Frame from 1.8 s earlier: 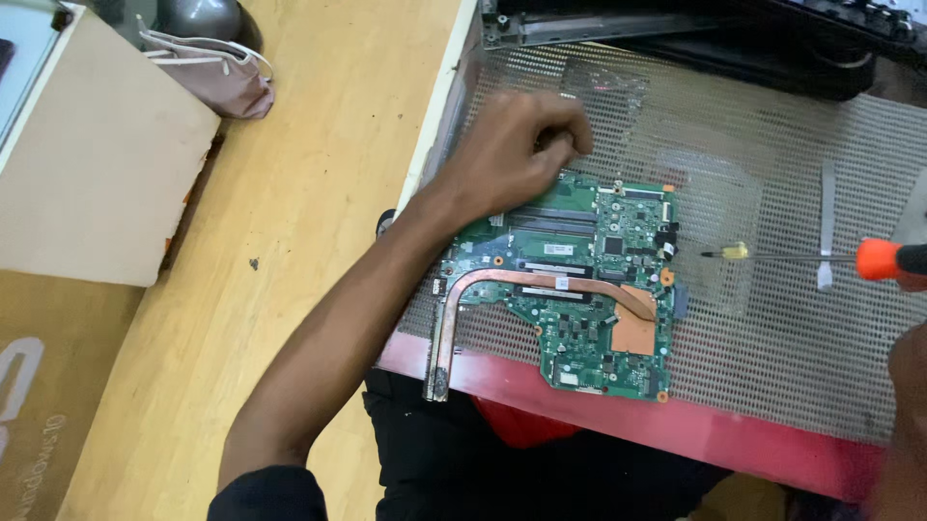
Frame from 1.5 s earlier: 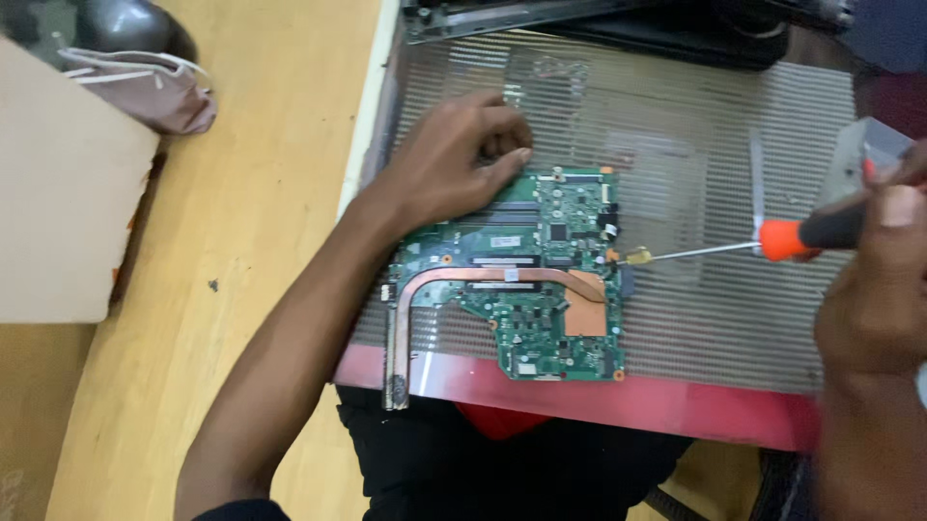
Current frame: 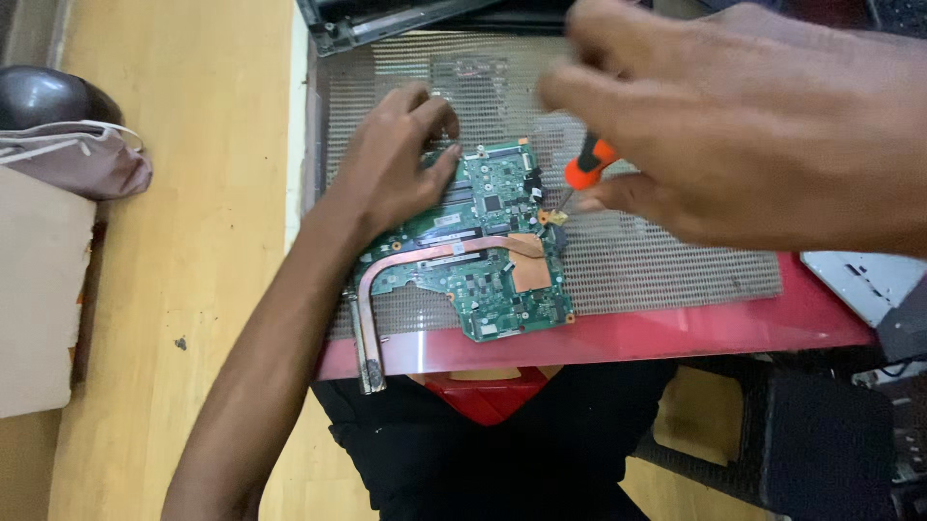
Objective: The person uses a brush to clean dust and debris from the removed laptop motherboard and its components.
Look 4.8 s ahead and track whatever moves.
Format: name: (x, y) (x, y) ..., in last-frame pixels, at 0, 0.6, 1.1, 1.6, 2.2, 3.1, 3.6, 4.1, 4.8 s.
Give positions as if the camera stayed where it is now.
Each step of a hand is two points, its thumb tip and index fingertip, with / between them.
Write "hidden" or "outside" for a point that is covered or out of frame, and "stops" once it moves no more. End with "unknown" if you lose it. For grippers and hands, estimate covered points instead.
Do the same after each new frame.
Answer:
orange and black screwdriver: (584, 172) (597, 167) (605, 172) (668, 136) (593, 181) (553, 236) (548, 227) (542, 211) (543, 235)
left hand: (458, 157)/(452, 145) (609, 216)/(590, 201) (610, 219)/(585, 211) (561, 239)/(568, 225) (557, 242)/(567, 240) (536, 280)/(558, 268) (549, 280)/(526, 259) (540, 282)/(541, 271) (538, 292)/(538, 276)
right hand: (623, 170)/(564, 128) (658, 159)/(643, 39) (639, 151)/(642, 39) (723, 83)/(749, 35) (627, 135)/(644, 87) (603, 237)/(590, 208) (598, 230)/(566, 159) (586, 229)/(575, 155) (646, 227)/(610, 244)

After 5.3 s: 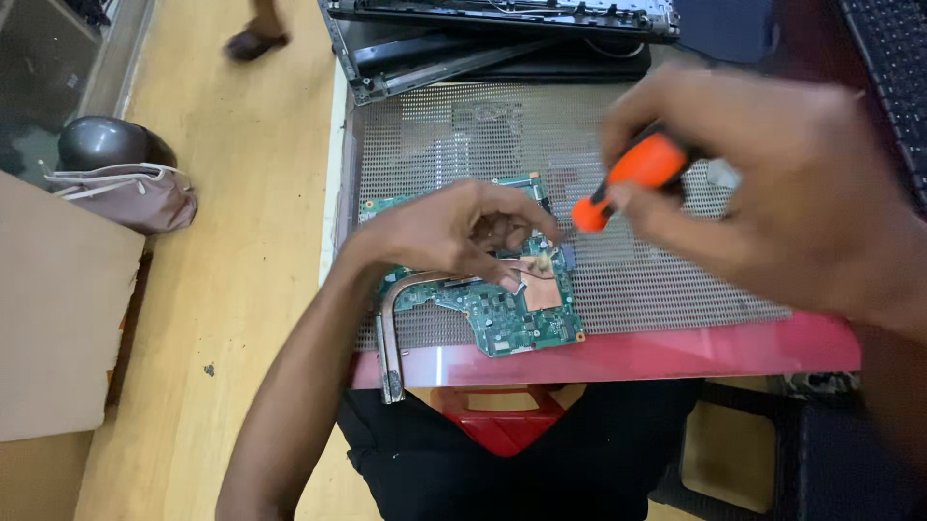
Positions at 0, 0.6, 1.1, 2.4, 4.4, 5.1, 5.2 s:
orange and black screwdriver: (592, 213) (601, 184) (541, 200) (487, 199) (456, 245) (581, 151) (590, 156)
left hand: (523, 290)/(558, 251) (548, 254)/(534, 245) (522, 246)/(525, 246) (464, 247)/(477, 245) (451, 298)/(465, 281) (483, 248)/(488, 254) (485, 239)/(489, 246)
right hand: (621, 201)/(611, 165) (628, 148)/(646, 125) (561, 172)/(567, 145) (498, 166)/(516, 146) unknown

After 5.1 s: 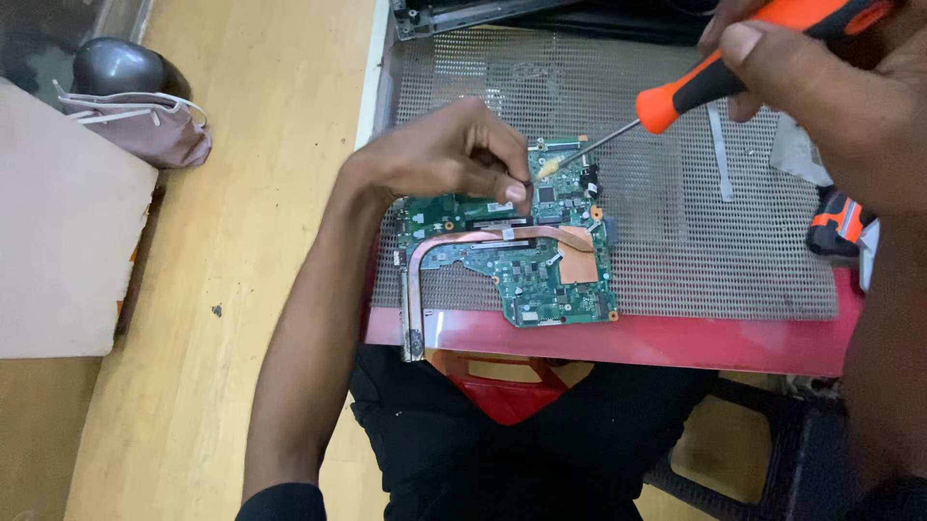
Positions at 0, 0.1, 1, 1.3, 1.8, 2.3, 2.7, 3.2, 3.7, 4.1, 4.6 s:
orange and black screwdriver: (658, 109) (667, 115) (600, 159) (587, 173) (568, 150) (579, 157) (582, 158) (667, 114) (605, 129) (534, 154) (587, 176)
left hand: (529, 209)/(532, 216) (531, 200)/(533, 208) (561, 207)/(574, 208) (556, 216)/(566, 212) (572, 206)/(570, 191) (576, 218)/(577, 203) (576, 216)/(571, 204) (559, 214)/(564, 212) (557, 184)/(563, 174) (515, 211)/(528, 209) (566, 231)/(578, 226)
right hand: (735, 33)/(721, 36) (737, 38)/(725, 43) (617, 120)/(633, 109) (615, 159)/(597, 141) unknown

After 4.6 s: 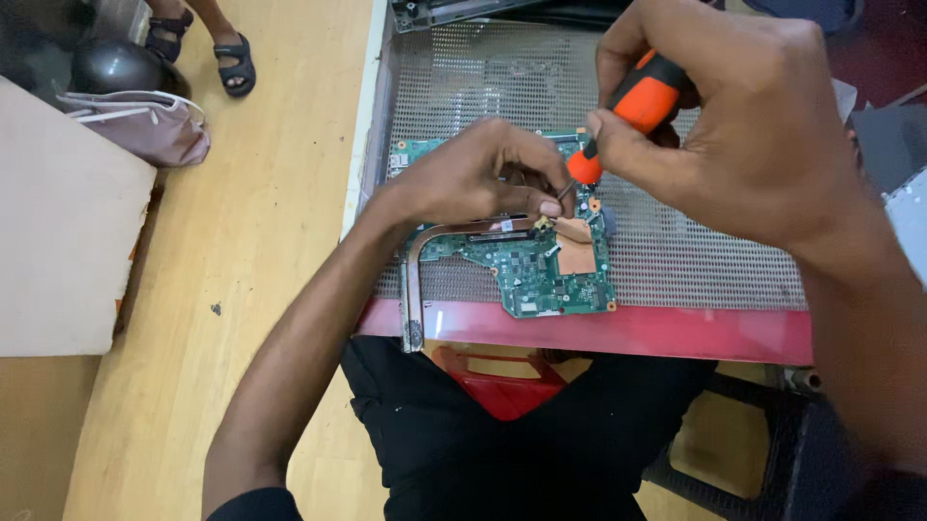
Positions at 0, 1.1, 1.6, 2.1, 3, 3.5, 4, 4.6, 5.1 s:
orange and black screwdriver: (587, 165) (568, 168) (647, 136) (654, 114) (521, 140) (512, 146) (504, 156) (491, 163) (523, 142)
left hand: (566, 220)/(577, 216) (579, 239)/(571, 228) (539, 224)/(563, 196) (541, 218)/(544, 209) (506, 184)/(519, 179) (505, 191)/(507, 191) (498, 199)/(515, 191) (508, 212)/(498, 199) (498, 188)/(507, 179)

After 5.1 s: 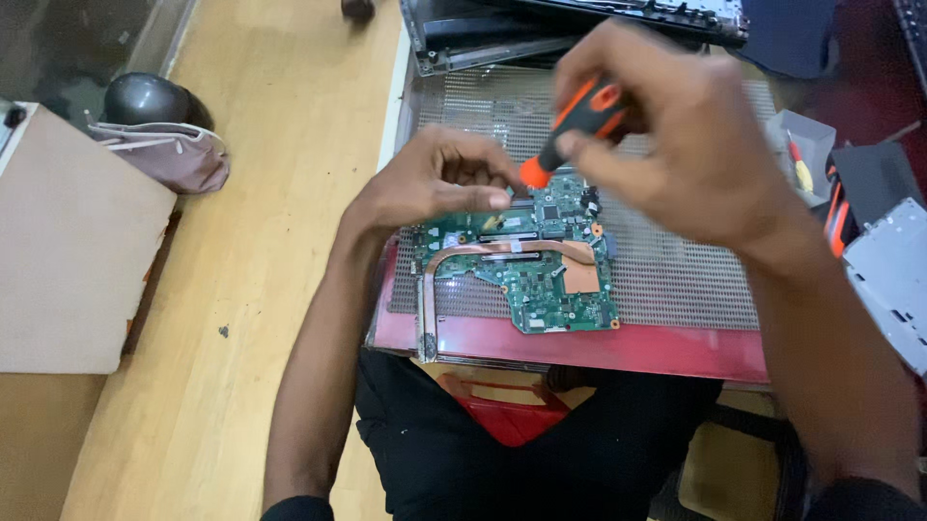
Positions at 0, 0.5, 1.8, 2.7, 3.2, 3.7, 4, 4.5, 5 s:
orange and black screwdriver: (536, 171) (632, 128) (685, 120) (646, 113) (638, 109) (647, 112) (583, 123) (584, 136) (585, 150)
copper heatsink with heat pipe: (495, 246) (495, 246) (518, 247) (521, 233) (508, 211) (490, 214) (467, 197) (505, 218) (543, 221)
black plastic insulating film: hidden hidden hidden hidden (511, 197) (487, 202) (466, 188) (505, 210) (542, 214)
left hand: (513, 212)/(520, 203) (524, 214)/(520, 224) (516, 261)/(507, 251) (523, 255)/(505, 232) (496, 207)/(512, 106) (472, 204)/(498, 200) (452, 194)/(477, 179) (495, 206)/(521, 194) (523, 212)/(532, 218)
right hand: (559, 150)/(571, 109) (693, 82)/(710, 57) (754, 133)/(786, 150) (851, 156)/(839, 128) (859, 164)/(827, 157) (753, 80)/(728, 84) (641, 167)/(649, 145) (595, 165)/(552, 147) (562, 196)/(557, 198)

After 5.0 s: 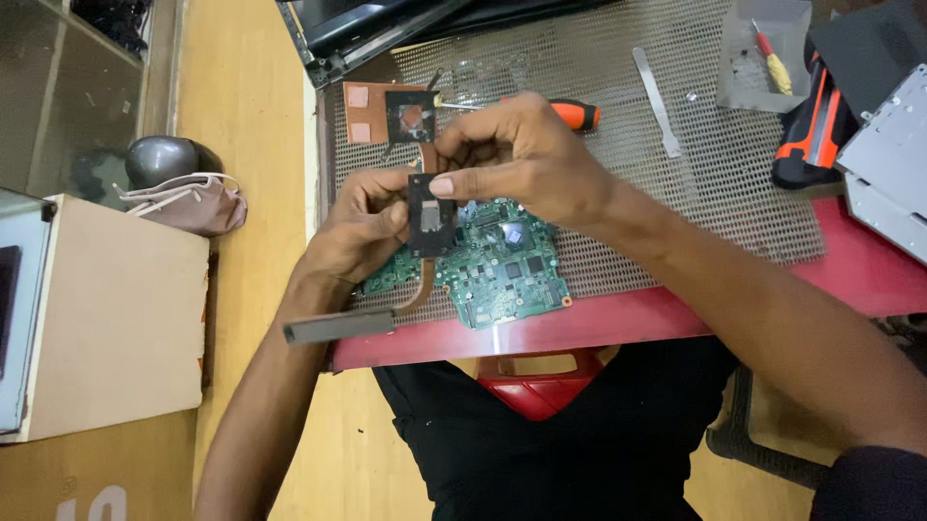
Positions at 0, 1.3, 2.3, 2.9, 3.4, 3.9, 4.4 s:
copper heatsink with heat pipe: (430, 223) (417, 229) (484, 446) (515, 407) stops
black plastic insulating film: (430, 214) (525, 161) (579, 320) (518, 383) (524, 383) stops
left hand: (405, 219)/(437, 215) (401, 225)/(442, 215) (464, 445)/(501, 419) (500, 406)/(521, 372) stops
right hand: (431, 195)/(438, 194) (548, 140)/(560, 123) (567, 327)/(570, 312) (517, 392)/(520, 387) (524, 389)/(524, 384) stops

